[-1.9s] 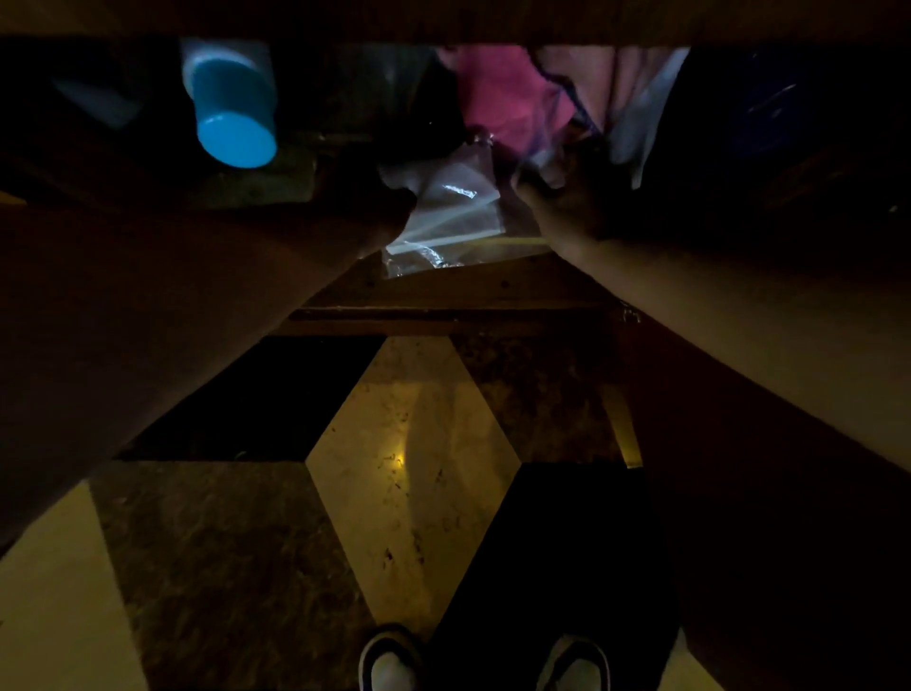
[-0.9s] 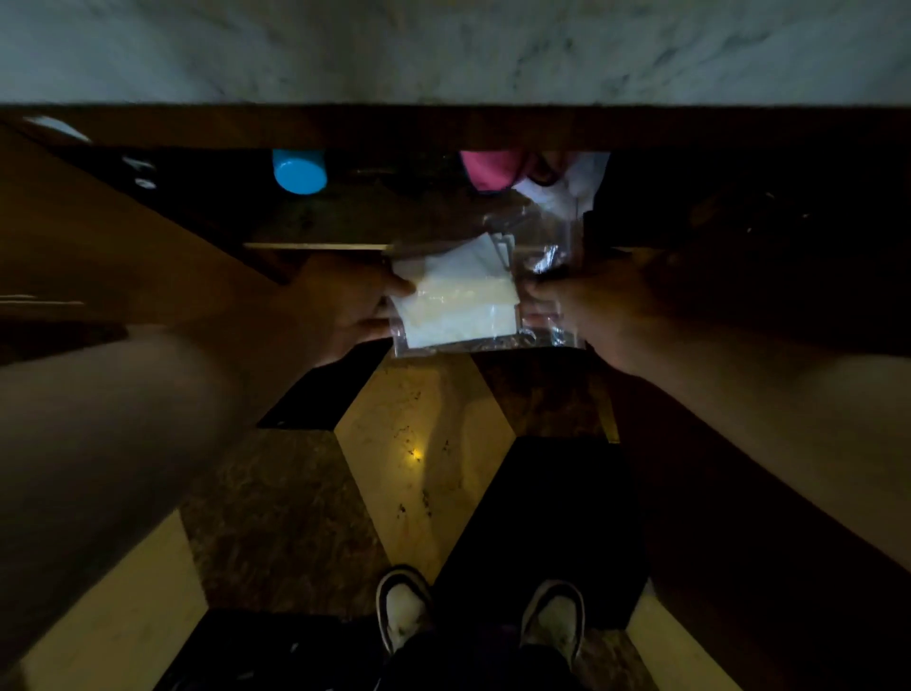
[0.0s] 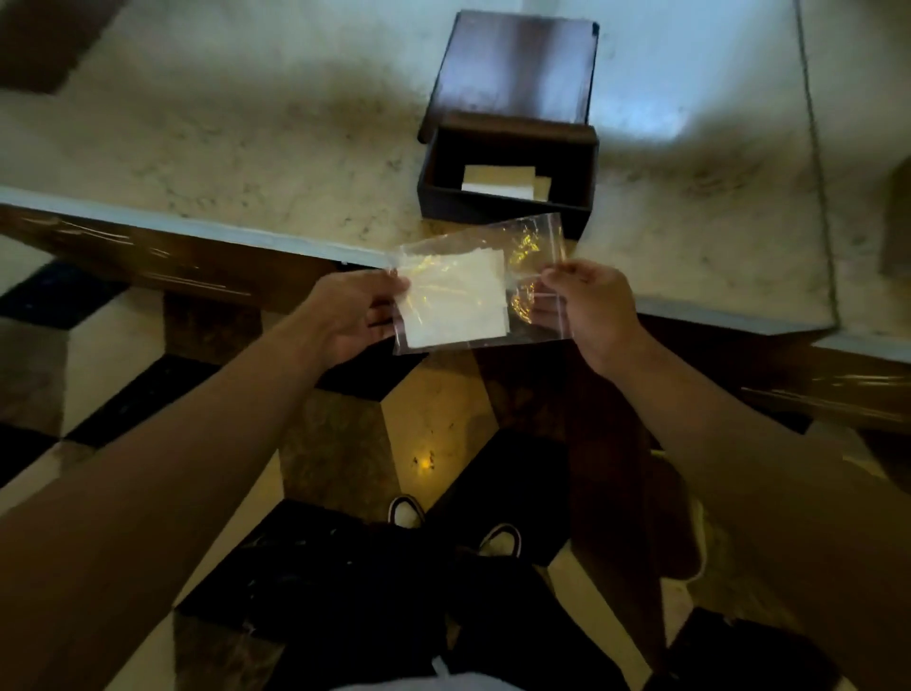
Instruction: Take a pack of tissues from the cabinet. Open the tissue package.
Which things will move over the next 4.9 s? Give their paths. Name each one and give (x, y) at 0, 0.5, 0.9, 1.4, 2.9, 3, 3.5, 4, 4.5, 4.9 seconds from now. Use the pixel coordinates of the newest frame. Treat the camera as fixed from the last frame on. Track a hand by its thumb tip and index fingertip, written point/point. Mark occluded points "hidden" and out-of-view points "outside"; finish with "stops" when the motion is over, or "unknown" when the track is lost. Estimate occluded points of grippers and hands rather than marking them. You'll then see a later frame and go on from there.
clear plastic zip bag: (480, 286) (432, 172) (383, 128) (373, 104) (365, 95) (366, 94) (367, 99) (368, 105) (380, 96) (381, 94)
stack of white tissues: (453, 298) (404, 194) (369, 145) (368, 114) (364, 107) (364, 107) (366, 112) (365, 114) (377, 106) (379, 103)
left hand: (410, 287)/(411, 279) (365, 194)/(361, 188) (362, 173)/(359, 171) (345, 104)/(345, 112) (360, 56)/(360, 77) (362, 55)/(363, 76) (359, 65)/(363, 79) (361, 63)/(360, 85) (367, 52)/(361, 72) (346, 64)/(328, 82)
right hand: (545, 278)/(535, 276) (485, 131)/(472, 139) (398, 74)/(388, 76) (385, 77)/(377, 88) (368, 65)/(367, 73) (370, 67)/(370, 74) (370, 67)/(372, 78) (371, 72)/(383, 98) (369, 62)/(383, 94) (410, 61)/(430, 83)

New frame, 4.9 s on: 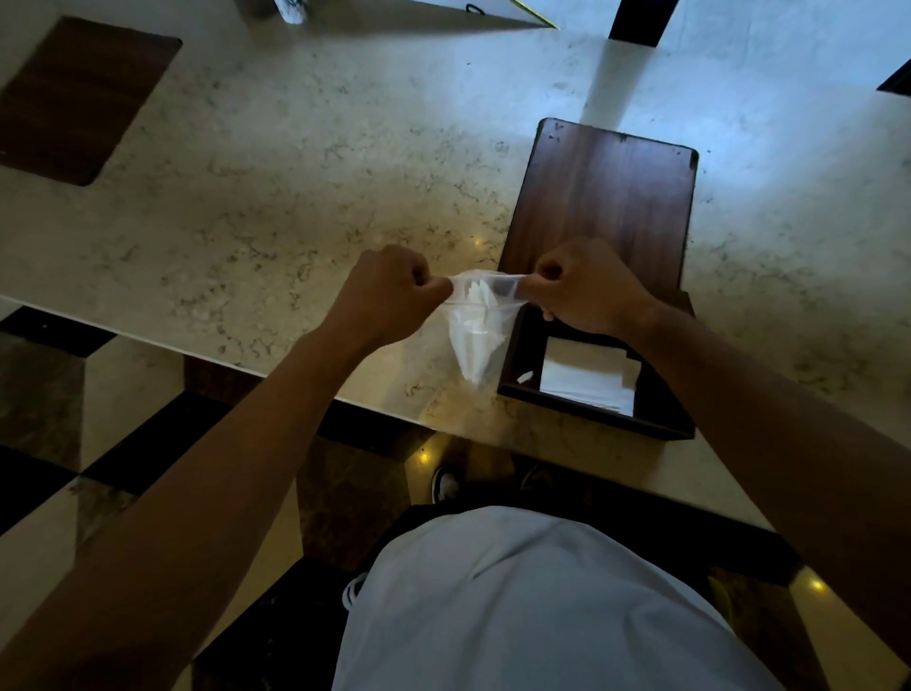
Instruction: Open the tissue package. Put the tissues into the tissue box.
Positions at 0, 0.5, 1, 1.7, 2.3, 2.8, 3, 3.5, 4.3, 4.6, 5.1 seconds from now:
clear plastic zip bag: (480, 318) (479, 297) (483, 293) (499, 276) (499, 278) (498, 288) (493, 292) (495, 277) (494, 292) (454, 284) (407, 302)
stack of white tissues: (477, 328) (475, 312) (470, 309) (454, 308) (458, 305) (459, 307) (461, 306) (466, 291) (491, 296) (535, 284) (558, 270)
left hand: (441, 280)/(422, 306) (459, 282)/(463, 308) (458, 260)/(461, 306) (441, 287)/(461, 281) (455, 293)/(461, 274) (456, 291)/(471, 270) (459, 292)/(472, 270) (470, 286)/(464, 262) (461, 299)/(460, 292) (424, 297)/(425, 291) (405, 321)/(407, 323)
right hand: (516, 282)/(537, 306) (504, 274)/(523, 263) (522, 301)/(489, 281) (549, 280)/(525, 266) (563, 276)/(552, 293) (528, 293)/(513, 294) (520, 298)/(510, 294) (509, 275)/(508, 273) (527, 297)/(521, 293) (569, 286)/(570, 269) (586, 277)/(588, 265)

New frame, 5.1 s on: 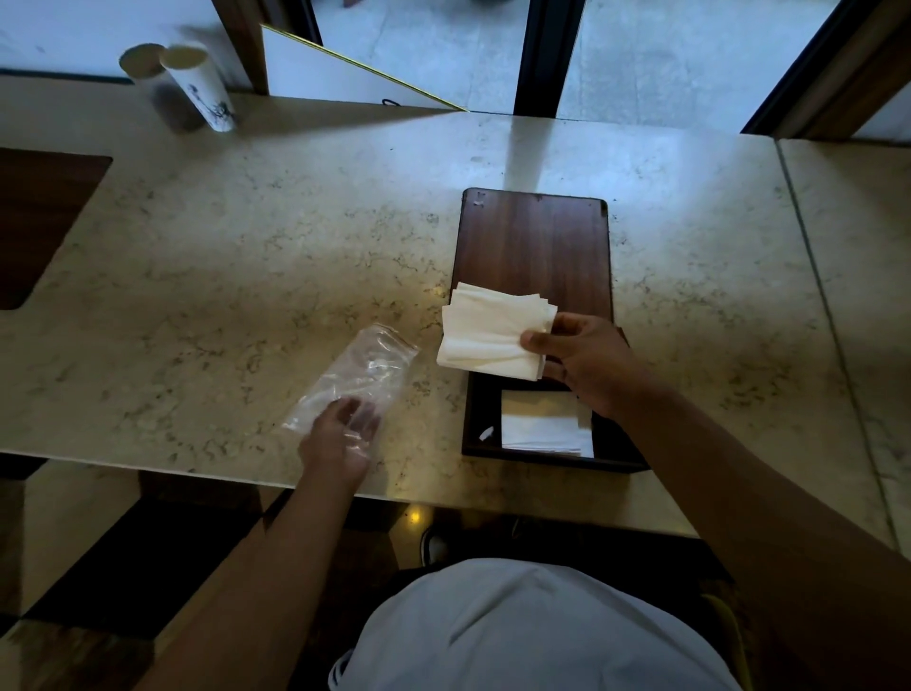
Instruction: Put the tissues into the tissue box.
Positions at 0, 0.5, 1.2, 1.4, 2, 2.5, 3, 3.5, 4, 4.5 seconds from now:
clear plastic zip bag: (354, 388) (375, 400) (400, 386) stops
stack of white tissues: (495, 333) (484, 346) (496, 354) (509, 360) (528, 366) (544, 369) (543, 392) (554, 411) (546, 415) (544, 417)
left hand: (360, 400)/(362, 401) (376, 452)/(394, 463) (454, 315)/(485, 337) (465, 293)/(516, 328) (471, 308)/(513, 341) (531, 363)/(522, 345) (517, 384)/(510, 368) (527, 389)/(526, 393) (521, 401)/(517, 408) (522, 407)/(507, 401)
right hand: (520, 337)/(522, 324) (511, 348)/(514, 335) (529, 356)/(530, 321) (542, 364)/(544, 323) (568, 370)/(567, 334) (573, 366)/(581, 340) (582, 389)/(578, 381) (590, 399)/(587, 395) (579, 405)/(579, 406) (582, 426)/(588, 412)

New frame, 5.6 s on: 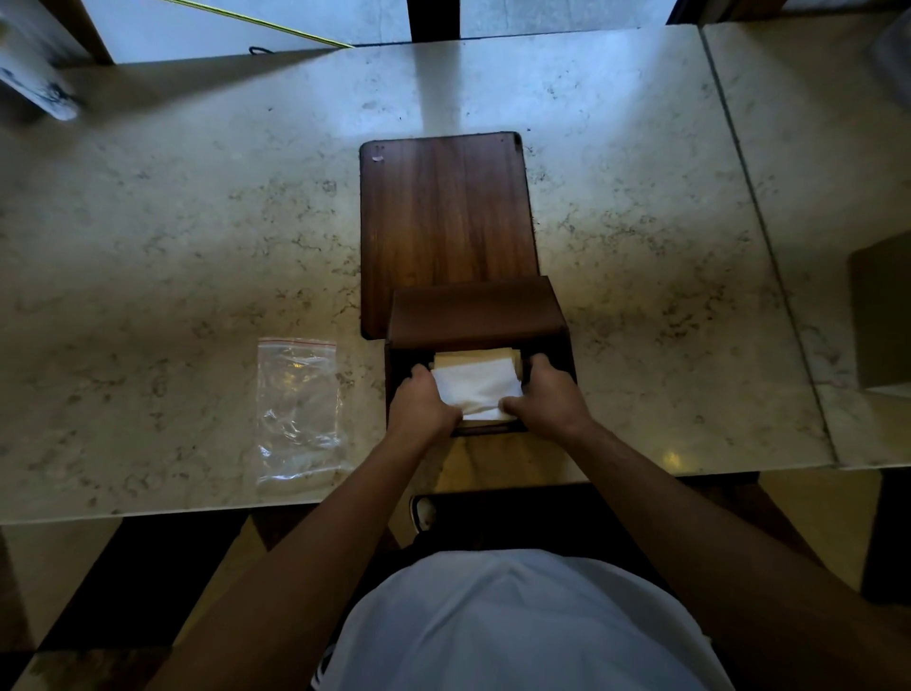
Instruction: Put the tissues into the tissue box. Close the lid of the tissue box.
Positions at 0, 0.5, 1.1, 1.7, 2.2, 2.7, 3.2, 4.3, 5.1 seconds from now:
dark brown tissue box with hinged lid: (480, 369) (480, 369) (480, 369) (481, 373) (480, 372) (479, 372) (484, 391) stops
left hand: (456, 414)/(428, 384) (448, 414)/(427, 385) (448, 391)/(445, 354) (387, 332)/(373, 321) (389, 314)/(390, 317) (367, 291)/(374, 303) (366, 371)/(374, 368) (381, 406)/(386, 393) (392, 332)/(387, 364)
right hand: (500, 403)/(525, 377) (511, 408)/(529, 380) (511, 388)/(513, 368) (561, 312)/(569, 312) (558, 304)/(553, 301) (582, 274)/(572, 282) (598, 342)/(589, 351) (570, 388)/(573, 413) (548, 314)/(563, 377)

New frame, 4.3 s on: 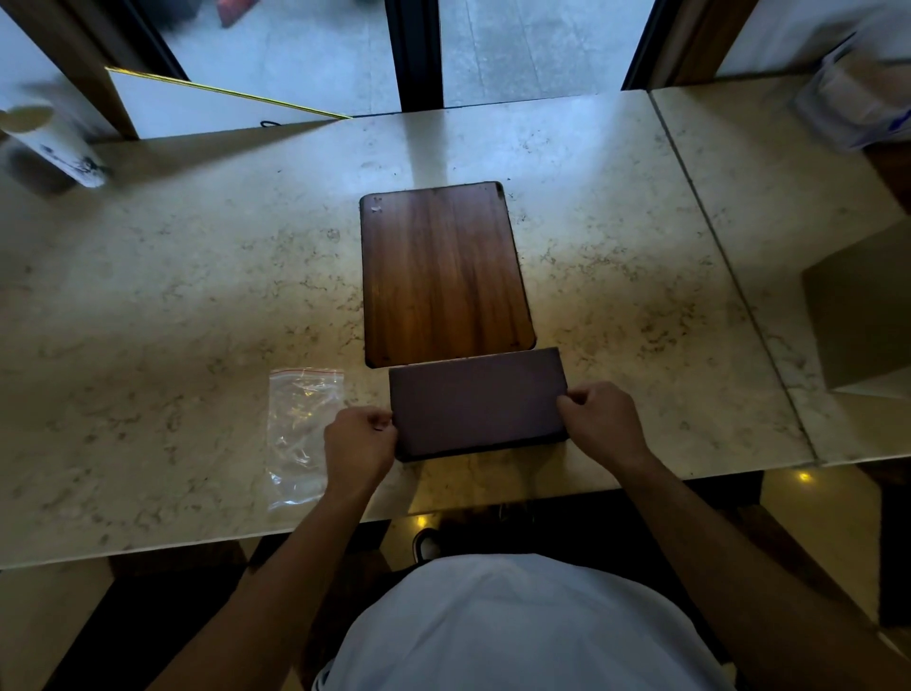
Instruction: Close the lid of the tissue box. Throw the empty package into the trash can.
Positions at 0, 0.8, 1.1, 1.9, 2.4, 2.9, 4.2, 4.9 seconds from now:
clear plastic zip bag: (303, 435) (303, 435) (303, 435) (303, 435) (303, 435) (303, 435) (252, 445) (242, 466)
dark brown tissue box with hinged lid: (478, 405) (481, 405) (483, 403) (484, 351) (489, 393) (491, 404) (509, 403) (509, 403)
left hand: (388, 425)/(391, 413) (396, 357)/(391, 388) (399, 357)/(393, 385) (385, 327)/(383, 353) (405, 400)/(395, 378) (410, 408)/(399, 387) (265, 445)/(247, 437) (269, 460)/(272, 468)
right hand: (562, 398)/(566, 422) (536, 333)/(555, 392) (538, 347)/(553, 394) (558, 297)/(563, 302) (564, 377)/(570, 345) (565, 389)/(573, 362) (331, 418)/(340, 404) (341, 428)/(335, 432)

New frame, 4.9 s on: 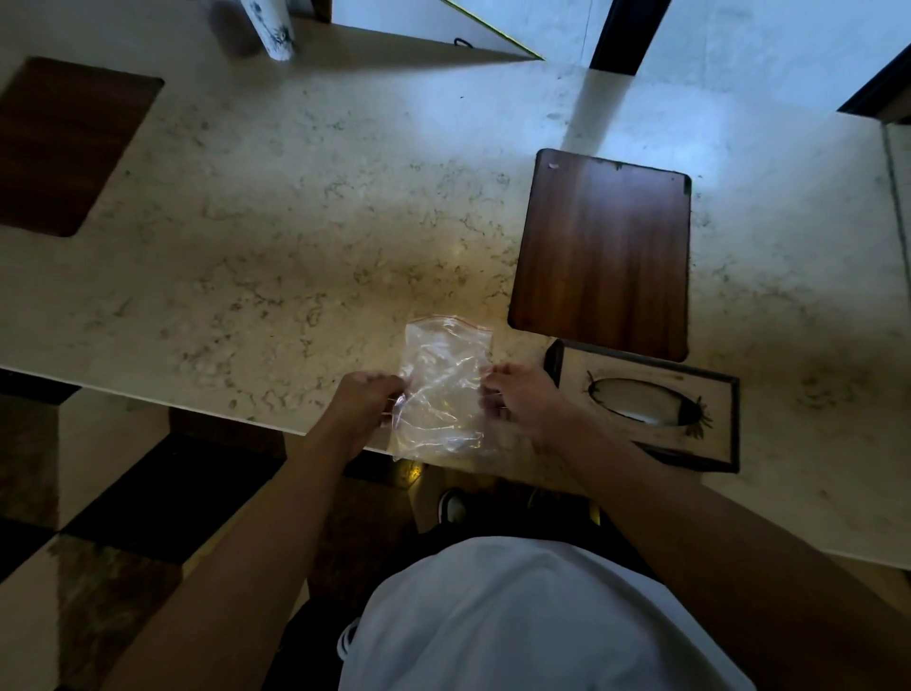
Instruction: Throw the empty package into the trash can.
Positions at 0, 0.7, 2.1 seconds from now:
clear plastic zip bag: (443, 389) (593, 398) outside
left hand: (409, 385)/(409, 393) (524, 377)/(531, 372) outside
right hand: (484, 377)/(477, 379) (633, 400)/(631, 393) outside

